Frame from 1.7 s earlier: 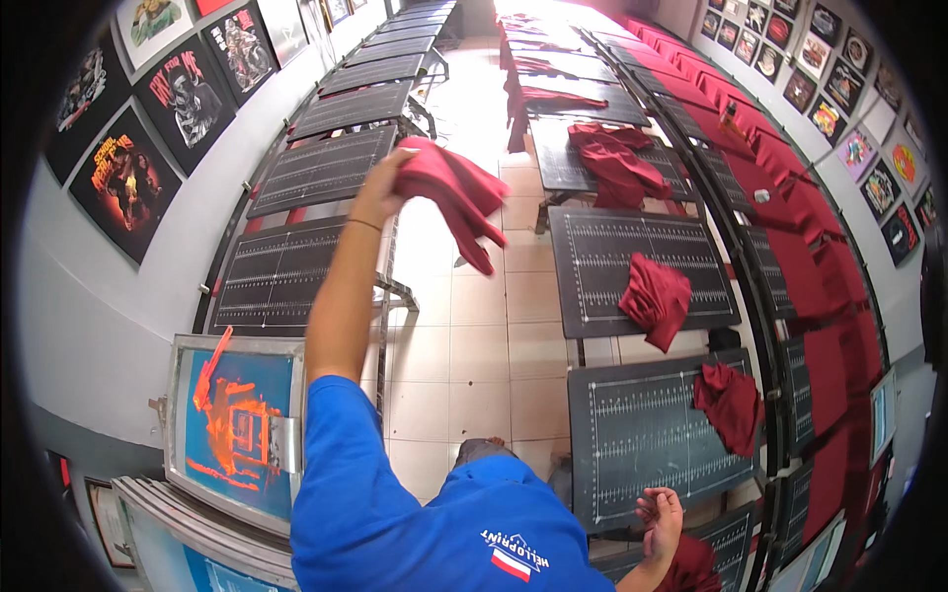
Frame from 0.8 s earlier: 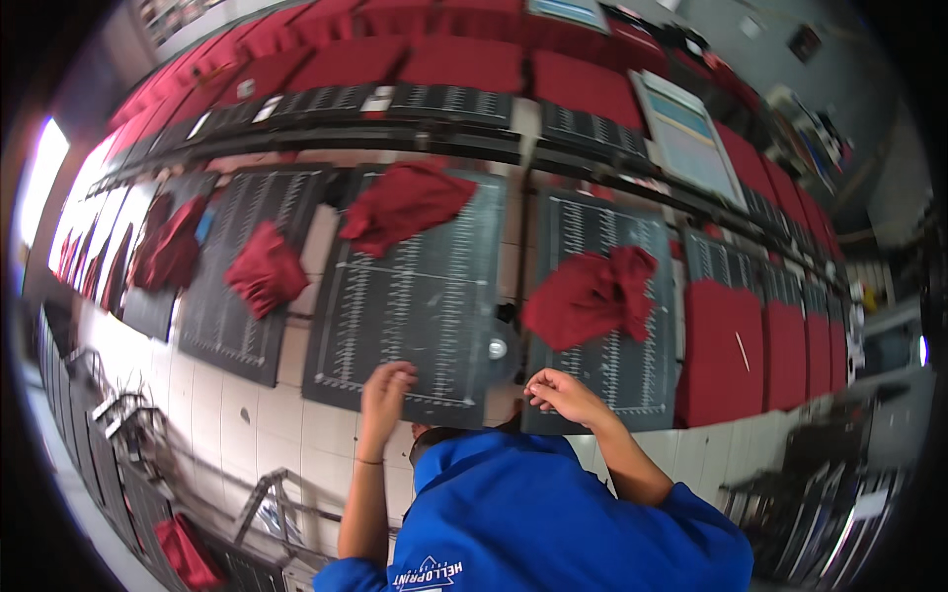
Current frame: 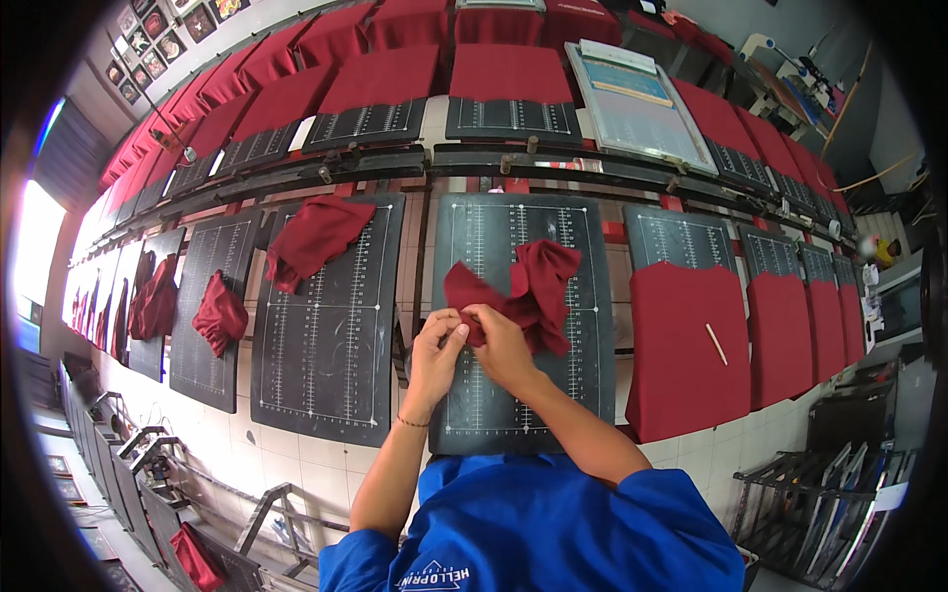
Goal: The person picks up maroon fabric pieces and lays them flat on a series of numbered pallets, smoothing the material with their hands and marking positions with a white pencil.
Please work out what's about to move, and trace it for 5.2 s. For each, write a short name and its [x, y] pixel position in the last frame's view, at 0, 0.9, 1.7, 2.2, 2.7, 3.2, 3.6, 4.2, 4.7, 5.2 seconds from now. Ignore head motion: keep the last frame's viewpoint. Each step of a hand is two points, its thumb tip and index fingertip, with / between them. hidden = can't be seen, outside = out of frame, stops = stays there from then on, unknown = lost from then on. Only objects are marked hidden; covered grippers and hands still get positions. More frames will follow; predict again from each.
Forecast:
maroon fabric piece: [521, 293] [571, 371] [567, 338] [592, 373] [572, 189] [455, 96] [525, 319] [519, 324] [526, 341] [513, 384]
left hand: [467, 326]/[466, 319] [549, 388]/[564, 387] [544, 345]/[549, 343] [448, 345]/[420, 320] [274, 28]/[290, 11] [81, 252]/[83, 196] [391, 426]/[394, 414] [420, 409]/[438, 417] [424, 435]/[436, 435] [417, 490]/[414, 496]
right hand: [468, 334]/[467, 306] [602, 299]/[591, 299] [615, 349]/[614, 347] [715, 373]/[741, 355] [782, 135]/[783, 113] [841, 225]/[847, 192] [660, 402]/[652, 390] [617, 393]/[601, 391] [622, 453]/[617, 444] [602, 502]/[602, 503]

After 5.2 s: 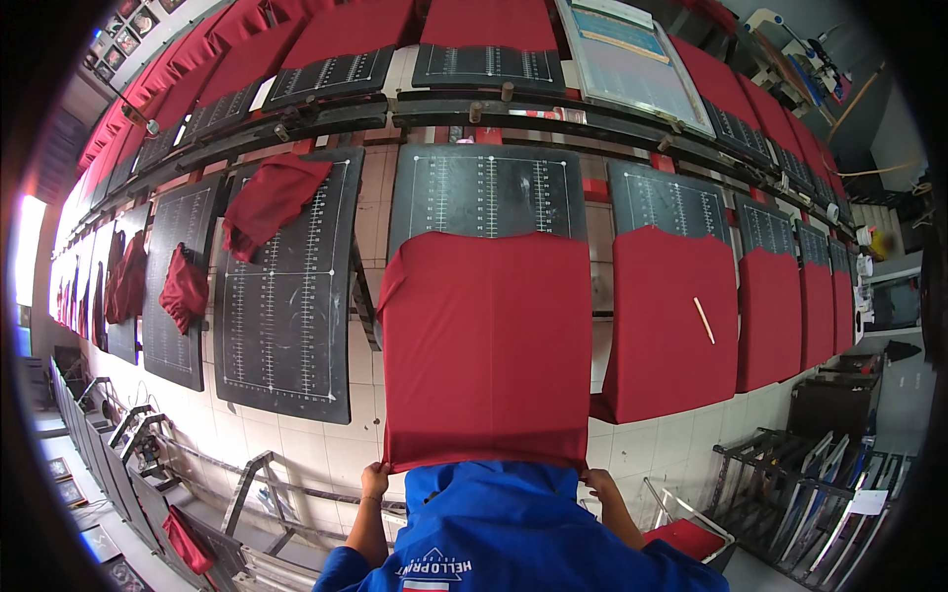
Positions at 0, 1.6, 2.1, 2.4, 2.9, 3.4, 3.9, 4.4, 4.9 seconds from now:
maroon fabric piece: [486, 348] [490, 347] [488, 350] [488, 328] [490, 322] [487, 316] [491, 328] [491, 322] [491, 318]
left hand: [389, 460]/[387, 466] [383, 285]/[381, 290] [370, 283]/[368, 291] [371, 238]/[368, 249] [381, 236]/[374, 236] [414, 231]/[396, 209] [398, 392]/[409, 391] [377, 386]/[395, 383] [386, 363]/[402, 369]
right hand: [578, 475]/[579, 476] [614, 289]/[619, 293] [615, 288]/[614, 289] [613, 240]/[614, 242] [602, 231]/[608, 231] [562, 225]/[581, 205] [599, 398]/[580, 395] [554, 369]/[570, 340] [475, 396]/[463, 357]

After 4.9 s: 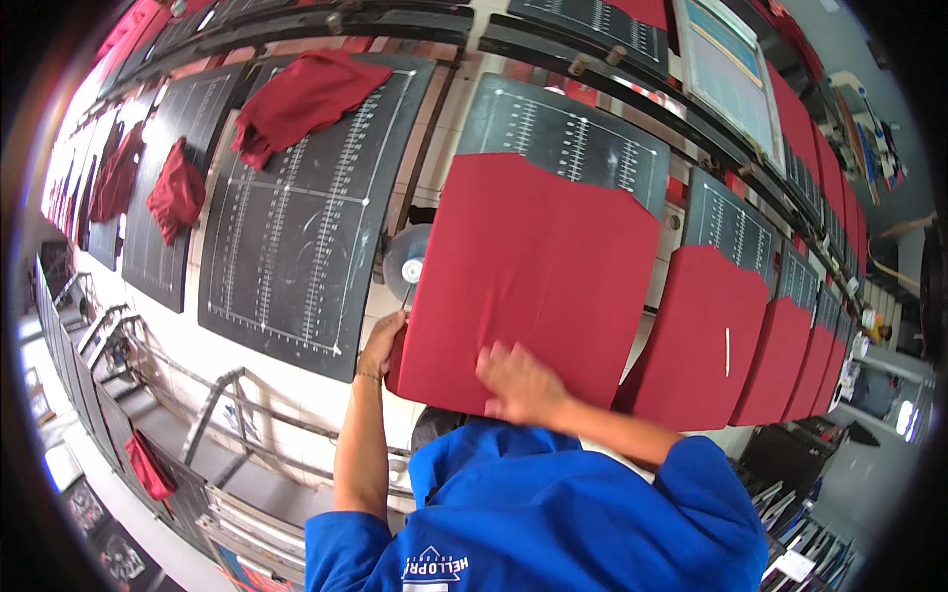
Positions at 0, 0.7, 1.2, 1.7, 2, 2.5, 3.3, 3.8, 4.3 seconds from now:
left hand: [396, 312]/[412, 321] [375, 329]/[375, 317] [383, 342]/[386, 316] [369, 359]/[369, 345] [427, 408]/[411, 381] [544, 239]/[529, 196] [561, 422]/[578, 386] [554, 306]/[537, 262] [593, 219]/[575, 176]
right hand: [497, 375]/[493, 330] [483, 339]/[480, 292] [449, 378]/[438, 327] [389, 365]/[392, 308] [528, 205]/[554, 167] [580, 253]/[597, 214] [640, 192]/[655, 183] [635, 283]/[648, 274] [664, 232]/[671, 238]

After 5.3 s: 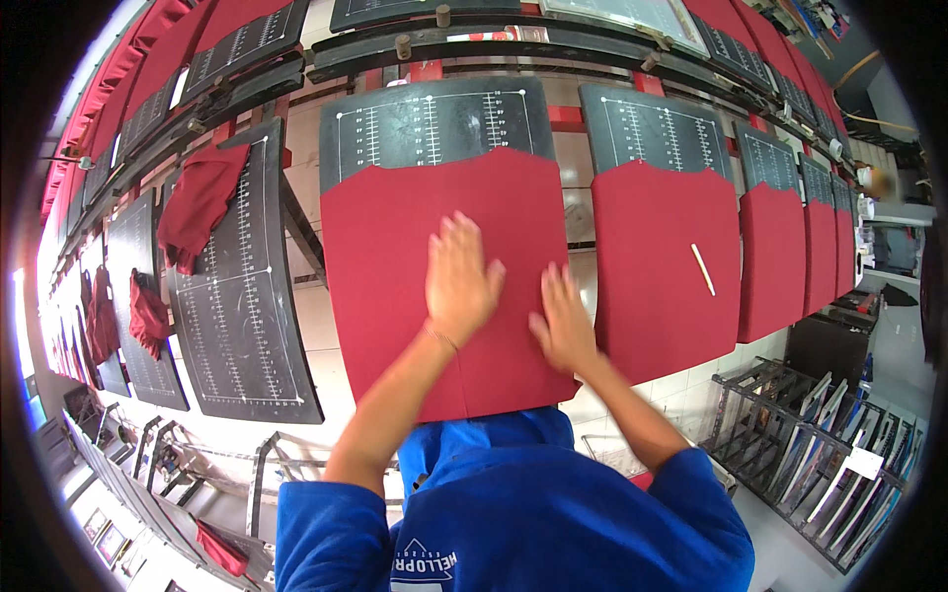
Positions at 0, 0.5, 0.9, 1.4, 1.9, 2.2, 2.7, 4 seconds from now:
white pencil: [704, 269] [704, 269] [704, 269] [704, 269] [704, 269] [697, 264] [707, 302] [679, 295]
left hand: [497, 265]/[469, 225] [406, 281]/[374, 249] [389, 265]/[360, 234] [392, 264]/[366, 227] [518, 410]/[531, 369] [503, 252]/[485, 207] [524, 189]/[497, 149] [455, 232]/[428, 198]
right hand: [529, 319]/[544, 275] [525, 360]/[545, 319] [440, 247]/[477, 199] [462, 372]/[502, 332] [692, 308]/[718, 300] [700, 285]/[710, 278] [690, 283]/[689, 285] [667, 279]/[659, 277]

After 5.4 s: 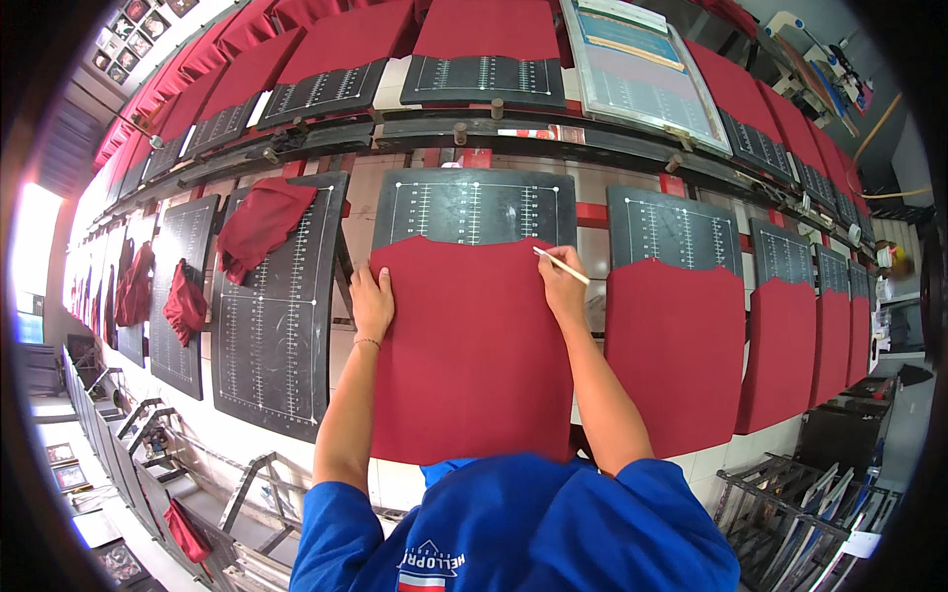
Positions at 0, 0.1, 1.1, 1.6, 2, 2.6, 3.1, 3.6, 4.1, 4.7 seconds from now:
maroon fabric piece: [261, 222] [261, 222] [261, 222] [261, 222] [261, 222] [261, 222] [261, 222] [261, 222] [307, 318] [251, 335]
white pencil: [561, 265] [559, 252] [556, 251] [571, 249] [511, 354] [488, 371] [479, 378] stops
left hand: [381, 269]/[365, 261] [386, 270]/[367, 267] [387, 269]/[374, 274] [388, 270]/[373, 277] [389, 266]/[374, 271] [369, 420]/[379, 422] [292, 444]/[307, 448] [238, 378]/[257, 378] [243, 289]/[258, 287] [179, 383]/[182, 361]
right hand: [543, 258]/[546, 258] [540, 248]/[544, 250] [537, 246]/[543, 248] [552, 245]/[553, 247] [501, 368]/[508, 375] [486, 378]/[504, 378] [256, 319]/[270, 312] [172, 249]/[174, 252] [228, 359]/[235, 362] [202, 380]/[204, 360]

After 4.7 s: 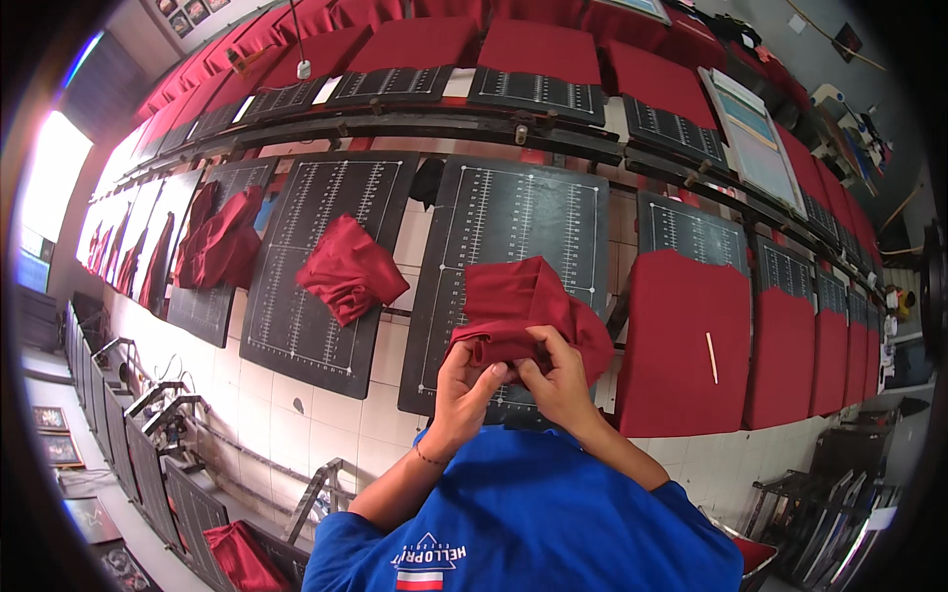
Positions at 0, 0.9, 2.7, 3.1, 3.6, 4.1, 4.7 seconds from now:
maroon fabric piece: [526, 314] [523, 323] [520, 285] [511, 297] [504, 329] [504, 332] [510, 334]
maroon fabric piece: [350, 269] [350, 269] [350, 269] [350, 269] [350, 269] [345, 267] [308, 270]
left hand: [500, 364]/[498, 334] [476, 376]/[480, 366] [305, 376]/[306, 379] [403, 356]/[411, 350] [383, 436]/[391, 438] [343, 286]/[324, 295] [390, 347]/[400, 334]
right hand: [517, 360]/[521, 335] [509, 379]/[508, 377] [695, 436]/[690, 437] [612, 380]/[602, 377] [600, 461]/[591, 459] [605, 395]/[591, 396] [601, 389]/[577, 394]

